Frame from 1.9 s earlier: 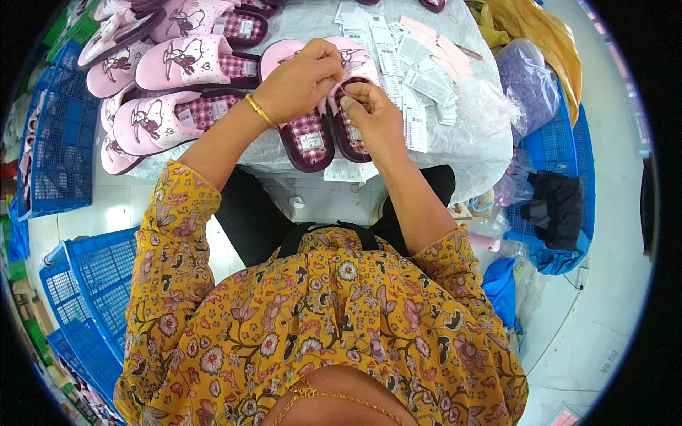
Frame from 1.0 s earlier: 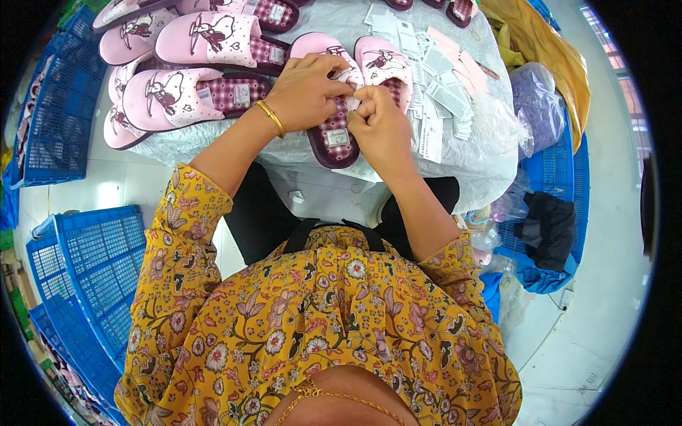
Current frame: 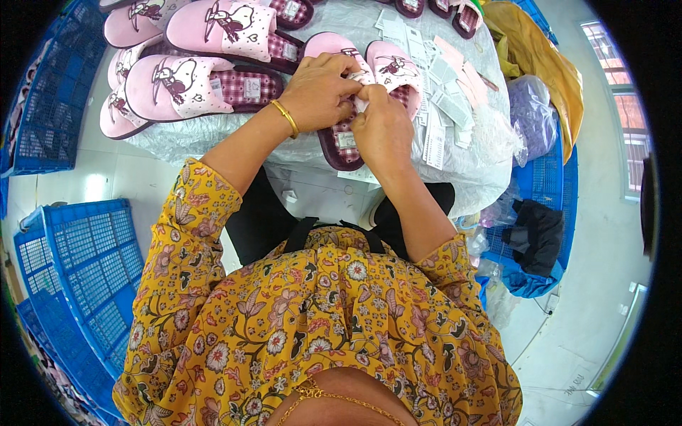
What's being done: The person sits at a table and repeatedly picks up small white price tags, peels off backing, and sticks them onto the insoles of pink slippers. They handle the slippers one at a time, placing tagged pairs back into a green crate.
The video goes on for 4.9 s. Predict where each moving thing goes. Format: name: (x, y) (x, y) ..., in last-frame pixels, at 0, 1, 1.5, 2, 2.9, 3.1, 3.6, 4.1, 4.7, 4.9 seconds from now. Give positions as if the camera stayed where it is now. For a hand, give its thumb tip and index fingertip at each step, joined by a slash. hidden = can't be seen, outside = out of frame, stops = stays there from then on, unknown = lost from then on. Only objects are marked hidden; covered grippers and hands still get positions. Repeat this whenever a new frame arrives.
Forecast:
left hand: (344, 106)/(355, 93) (349, 104)/(355, 94) (345, 101)/(355, 90) (350, 106)/(355, 98) (347, 110)/(350, 102) (346, 112)/(347, 105) (341, 101)/(344, 96) (343, 83)/(355, 76) (350, 82)/(358, 79) (350, 82)/(349, 76)
right hand: (365, 116)/(366, 98) (363, 112)/(363, 96) (362, 107)/(362, 95) (366, 107)/(371, 104) (354, 119)/(368, 103) (354, 120)/(368, 102) (353, 116)/(369, 93) (373, 139)/(386, 113) (368, 187)/(386, 166) (370, 187)/(393, 166)

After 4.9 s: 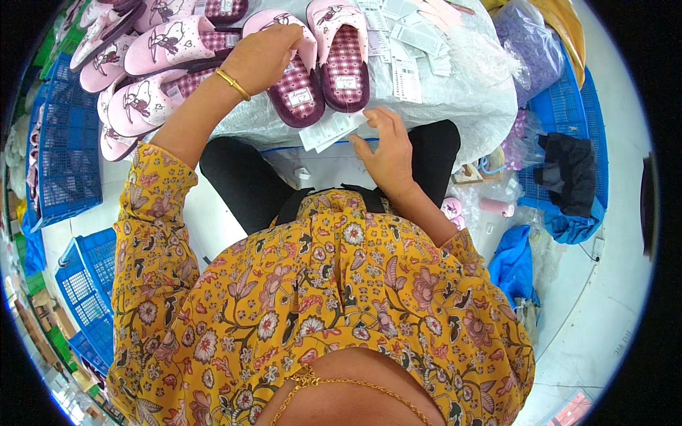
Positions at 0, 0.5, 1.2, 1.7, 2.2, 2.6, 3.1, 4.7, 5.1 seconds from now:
bunch of paper tags on a string: (331, 130) (337, 137) (396, 91) (341, 97) (341, 101) (338, 99) (337, 98) (343, 100) (338, 95)
left hand: (294, 46)/(292, 41) (290, 51)/(291, 48) (291, 59)/(296, 52) (306, 61)/(306, 54) (291, 66)/(296, 59) (289, 63)/(280, 62) (314, 55)/(310, 56) (321, 67)/(317, 55) (316, 70)/(315, 54)
right hand: (353, 141)/(368, 113) (350, 137)/(359, 122) (414, 74)/(411, 66) (343, 92)/(342, 79) (338, 84)/(336, 78) (339, 80)/(341, 78) (340, 78)/(336, 73) (336, 73)/(333, 66) (332, 72)/(328, 65)

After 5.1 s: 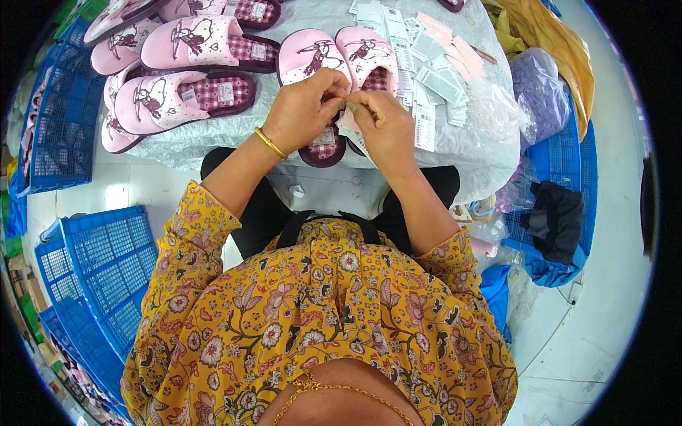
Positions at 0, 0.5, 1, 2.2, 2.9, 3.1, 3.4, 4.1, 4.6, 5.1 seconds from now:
pink slipper with plaid insole (left foot): (315, 98) (316, 98) (316, 98) (314, 97) (313, 95) (333, 111) outside hidden hidden hidden
pink slipper with plaid insole (right foot): (370, 81) (370, 81) (370, 81) (370, 81) (366, 74) (381, 81) outside hidden hidden hidden
bunch of paper tags on a string: (353, 128) (353, 130) (354, 131) (358, 138) (360, 137) (394, 148) (423, 18) hidden hidden hidden
second pink slipper with plaid insole (left foot): hidden hidden hidden hidden hidden hidden hidden hidden outside (319, 75)
second pink slipper with plaid insole (right foot): hidden hidden hidden hidden outside outside outside outside outside (368, 59)
left hand: (338, 100)/(341, 83) (338, 105)/(342, 86) (339, 105)/(344, 84) (337, 104)/(343, 87) (294, 89)/(290, 74) (289, 84)/(284, 72) (282, 88)/(277, 75) (289, 96)/(287, 86) (291, 96)/(288, 86) (300, 76)/(274, 52)
right hand: (355, 106)/(353, 98) (356, 107)/(353, 99) (357, 107)/(353, 100) (348, 109)/(351, 102) (340, 89)/(346, 63) (373, 100)/(372, 79) outside outside outside (343, 72)/(359, 42)

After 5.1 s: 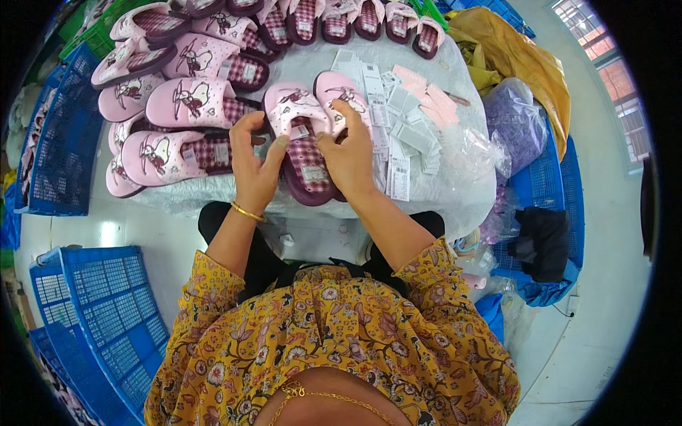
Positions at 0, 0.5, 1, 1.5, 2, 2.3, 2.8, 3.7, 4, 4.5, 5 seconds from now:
second pink slipper with plaid insole (left foot): (300, 142) (289, 152) (292, 148) stops
second pink slipper with plaid insole (right foot): (344, 122) (338, 142) stops
pink paper tag: hidden hidden (403, 79) (413, 64) (423, 148) (426, 133) (453, 135) (452, 153) (453, 152) (460, 181) (465, 180)
thin plastic tag string: hidden hidden hidden hidden hidden hidden hidden hidden hidden (453, 234) (441, 249)
left hand: (285, 141)/(262, 118) (270, 159)/(256, 140) (262, 165)/(249, 147) (261, 154)/(252, 135) (414, 154)/(409, 141) (432, 132)/(422, 131) (461, 133)/(456, 130) (457, 151)/(453, 150) (457, 152)/(453, 150) (461, 178)/(460, 179) (464, 179)/(465, 176)
right hand: (323, 136)/(336, 106) (405, 113)/(409, 103) (406, 83)/(419, 69) (418, 70)/(421, 67) (440, 142)/(438, 138) (433, 177)/(434, 166) (436, 173)/(438, 169) (412, 222)/(415, 217) (376, 259)/(376, 253) (470, 204)/(473, 191) (458, 206)/(456, 200)

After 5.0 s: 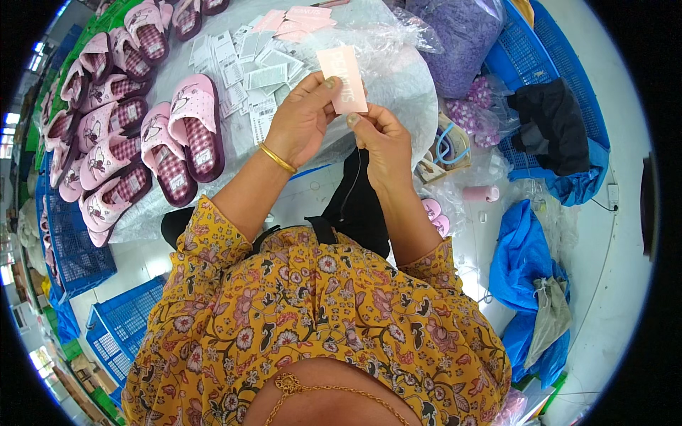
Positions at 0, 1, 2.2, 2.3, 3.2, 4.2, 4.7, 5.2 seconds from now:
pink paper tag: (343, 80) (308, 190) hidden hidden hidden hidden hidden hidden
thin plastic tag string: (355, 176) hidden (320, 168) hidden hidden hidden (293, 177) (287, 174)
long white barcode tag: (262, 119) (262, 119) (280, 136) (286, 147) (274, 186) (278, 169) (285, 190) (286, 175)
left hand: (332, 80)/(344, 76) (317, 163)/(312, 160) (278, 184)/(280, 175) (283, 197)/(284, 186) (279, 178)/(280, 167) (276, 158)/(277, 155) (278, 166)/(280, 166) (278, 169)/(276, 172)
right hand: (351, 115)/(352, 109) (332, 173)/(333, 159) (308, 140)/(308, 136) (303, 140)/(302, 138) (285, 170)/(285, 160) (294, 159)/(298, 143) (296, 165)/(298, 158) (293, 180)/(300, 173)

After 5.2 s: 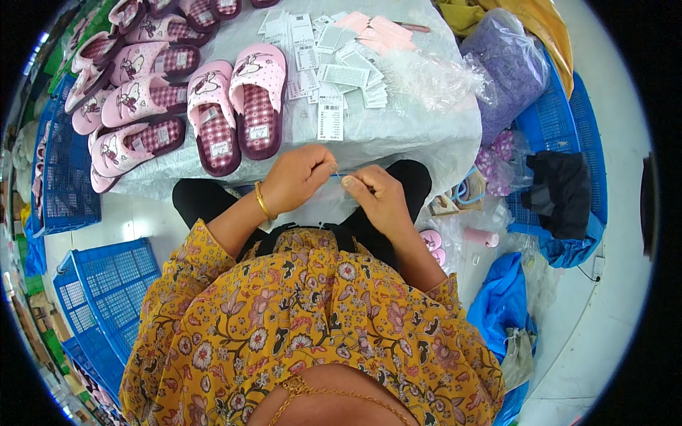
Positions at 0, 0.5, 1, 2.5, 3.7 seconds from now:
long white barcode tag: (340, 176) (345, 162) (363, 153) (365, 134) (358, 178)
small grey-white tag: (345, 75) (345, 75) (351, 83) (357, 95) (365, 159)
left hand: (333, 168)/(328, 169) (328, 86)/(332, 65) (325, 89)/(337, 66) (346, 94)/(342, 90) (351, 134)/(347, 133)
right hand: (344, 182)/(350, 178) (358, 161)/(360, 155) (388, 140)/(391, 135) (361, 99)/(370, 83) (368, 148)/(378, 133)

